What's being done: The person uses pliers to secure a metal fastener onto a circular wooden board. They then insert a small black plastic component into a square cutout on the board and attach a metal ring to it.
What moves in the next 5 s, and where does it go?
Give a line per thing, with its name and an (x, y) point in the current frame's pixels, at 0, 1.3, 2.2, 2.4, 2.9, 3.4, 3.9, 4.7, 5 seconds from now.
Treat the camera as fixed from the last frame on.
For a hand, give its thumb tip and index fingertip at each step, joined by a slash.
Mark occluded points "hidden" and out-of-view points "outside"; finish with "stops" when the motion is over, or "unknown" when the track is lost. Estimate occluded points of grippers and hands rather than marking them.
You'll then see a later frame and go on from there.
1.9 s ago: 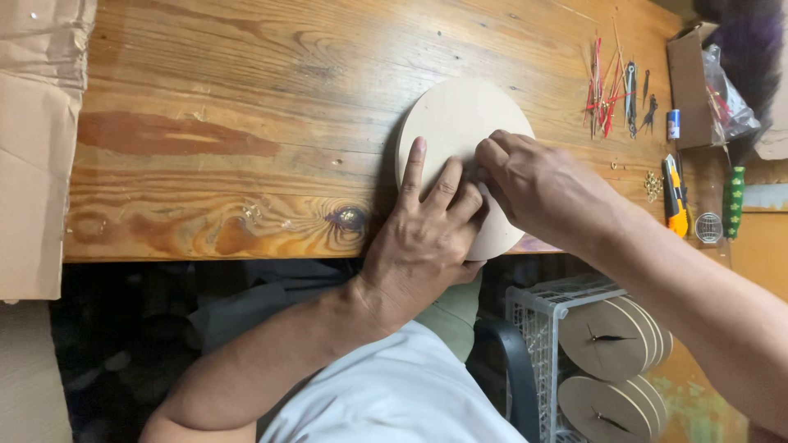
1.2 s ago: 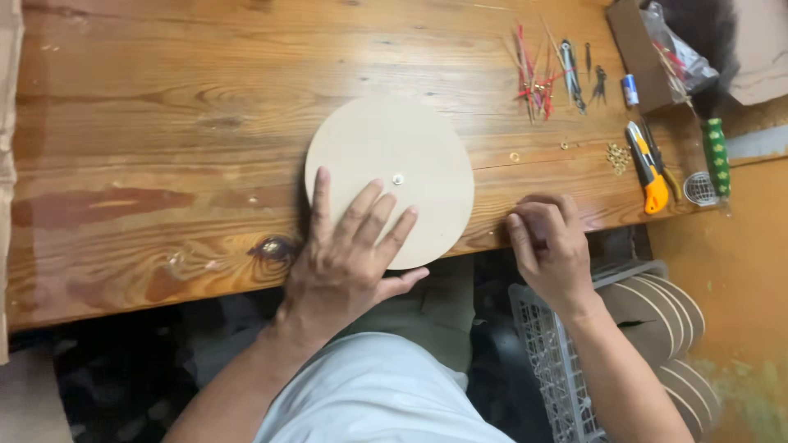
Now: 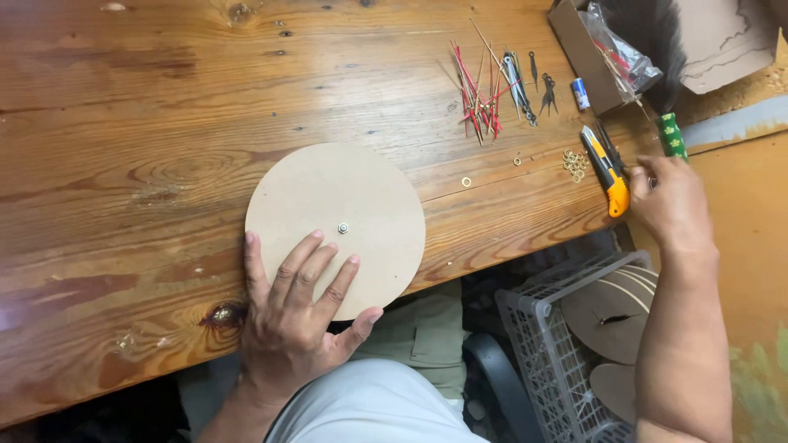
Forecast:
yellow-handled needle-nose pliers: (617, 161) (642, 198) (492, 235) (462, 239) (399, 248) (393, 250) (389, 250) (402, 246) (396, 252)
left hand: (382, 310)/(357, 267) (299, 259)/(261, 207) (331, 331)/(284, 218) (331, 330)/(282, 218) (331, 330)/(284, 219) (332, 330)/(284, 220) (331, 329)/(283, 219) (350, 333)/(330, 240) (383, 348)/(363, 239)
right hand: (638, 169)/(640, 159) (649, 198)/(640, 180) (486, 247)/(504, 269) (466, 257)/(476, 272) (408, 266)/(426, 260) (404, 267)/(425, 270) (404, 261)/(399, 235) (421, 251)/(430, 247) (415, 255)/(427, 251)

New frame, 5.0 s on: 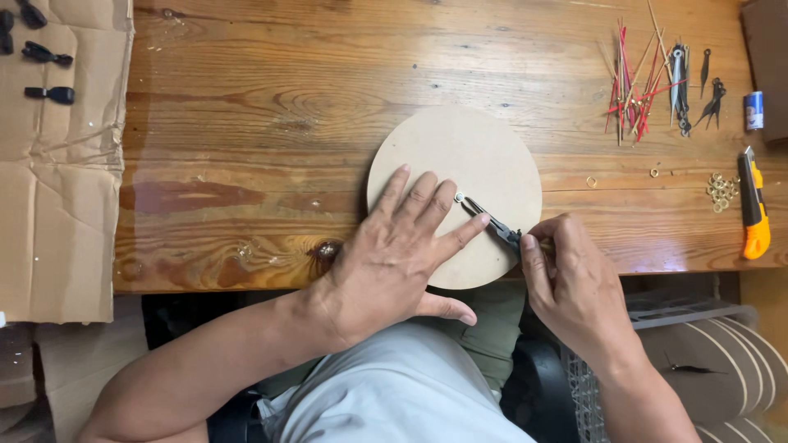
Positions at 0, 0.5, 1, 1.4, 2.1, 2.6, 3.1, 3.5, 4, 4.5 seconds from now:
left hand: (476, 328)/(486, 214) (476, 310)/(492, 207) (473, 304)/(489, 210) (475, 302)/(486, 207) (456, 238)/(479, 203) (457, 235)/(476, 200) (459, 237)/(480, 201) (457, 236)/(481, 198) (424, 295)/(404, 168) (437, 292)/(393, 172)
right hand: (526, 244)/(538, 244) (535, 256)/(534, 244) (528, 276)/(528, 257) (524, 268)/(526, 247) (499, 290)/(520, 246) (514, 266)/(520, 227) (514, 261)/(516, 225) (513, 255)/(514, 226) (517, 251)/(516, 223) (513, 255)/(514, 230)

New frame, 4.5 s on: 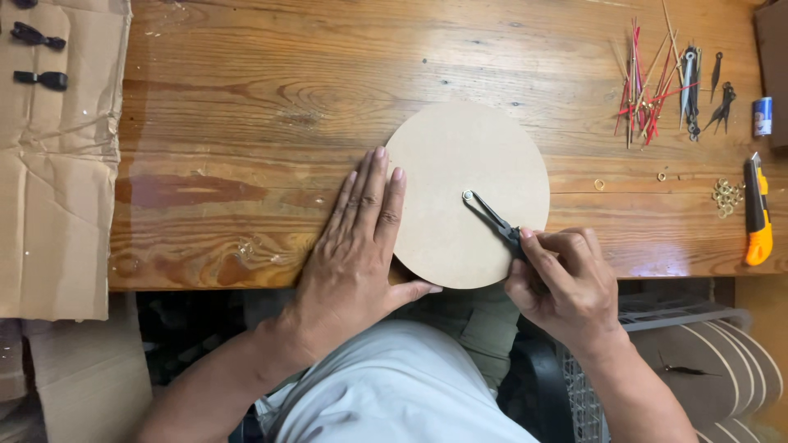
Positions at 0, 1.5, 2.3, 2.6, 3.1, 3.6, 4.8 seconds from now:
left hand: (442, 294)/(402, 171) (444, 304)/(415, 254) (443, 294)/(404, 163) (473, 300)/(405, 192) (452, 296)/(398, 179) (457, 321)/(405, 230) (442, 289)/(399, 177)

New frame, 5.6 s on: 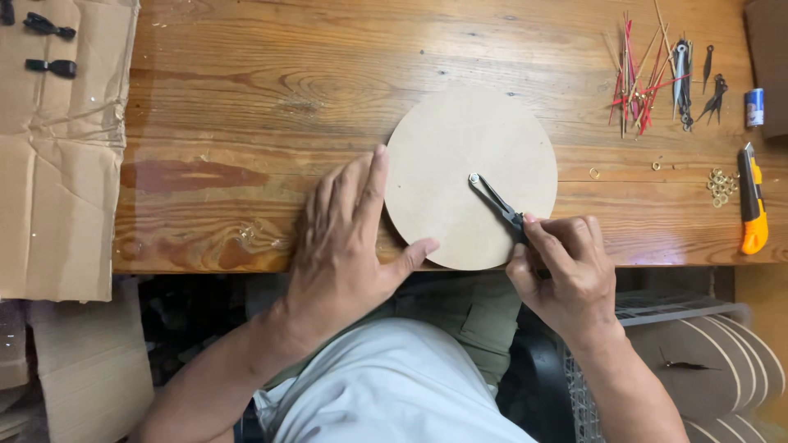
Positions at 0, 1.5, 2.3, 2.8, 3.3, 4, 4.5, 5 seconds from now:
yellow-handled needle-nose pliers: (513, 218) (523, 215) (633, 187) (636, 178) (625, 173) (524, 146) stops
left hand: (441, 250)/(383, 151) (474, 173)/(467, 179) (469, 180)/(468, 175) (480, 221)/(489, 152) (478, 222)/(487, 149) (464, 176)/(485, 136) (485, 203)/(486, 135) (474, 186)/(483, 137)
right hand: (525, 240)/(526, 219) (523, 243)/(536, 213) (637, 209)/(644, 195) (646, 196)/(655, 182) (640, 184)/(654, 180) (469, 187)/(462, 177) (464, 186)/(465, 180) (474, 191)/(465, 175)

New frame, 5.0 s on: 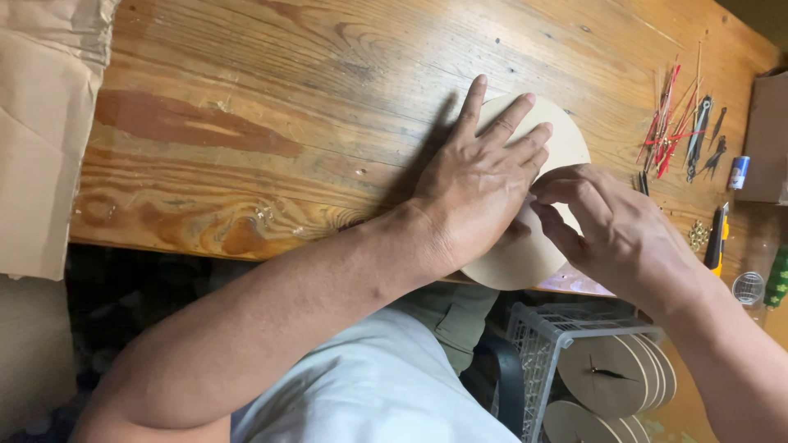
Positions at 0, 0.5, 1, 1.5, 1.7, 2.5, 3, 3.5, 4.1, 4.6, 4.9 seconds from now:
left hand: (526, 202)/(543, 152) (525, 194)/(545, 152) (529, 236)/(544, 151) (528, 228)/(545, 150) (528, 233)/(545, 150) (529, 234)/(568, 115) (530, 222)/(567, 118) (527, 231)/(565, 118) (529, 215)/(567, 120) (522, 229)/(565, 119) (527, 232)/(563, 118)
right hand: (540, 213)/(540, 196) (530, 208)/(535, 204) (539, 204)/(547, 190) (553, 199)/(536, 195) (543, 200)/(537, 198) (529, 208)/(529, 192) (529, 213)/(533, 196) (534, 207)/(532, 197) (531, 209)/(531, 190) (544, 210)/(532, 189) (544, 189)/(535, 198)

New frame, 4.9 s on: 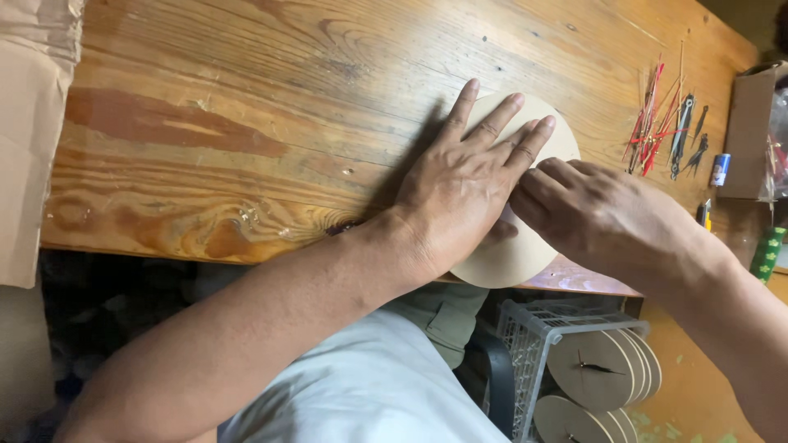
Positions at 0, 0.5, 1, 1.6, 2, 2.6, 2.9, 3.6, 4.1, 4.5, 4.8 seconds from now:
left hand: (517, 232)/(552, 118) (522, 224)/(552, 114) (520, 223)/(556, 114) (519, 231)/(554, 115) (522, 222)/(554, 115) (516, 236)/(558, 117) (514, 238)/(559, 119) (514, 241)/(562, 122) (522, 236)/(548, 149) (524, 234)/(550, 150) (534, 233)/(562, 150)
right hand: (533, 190)/(524, 198) (513, 198)/(521, 194) (514, 196)/(511, 175) (517, 204)/(528, 190) (513, 192)/(522, 187) (526, 208)/(527, 192) (530, 209)/(531, 192) (544, 203)/(546, 193) (692, 210)/(694, 205) (688, 201)/(692, 197) (766, 225)/(771, 233)

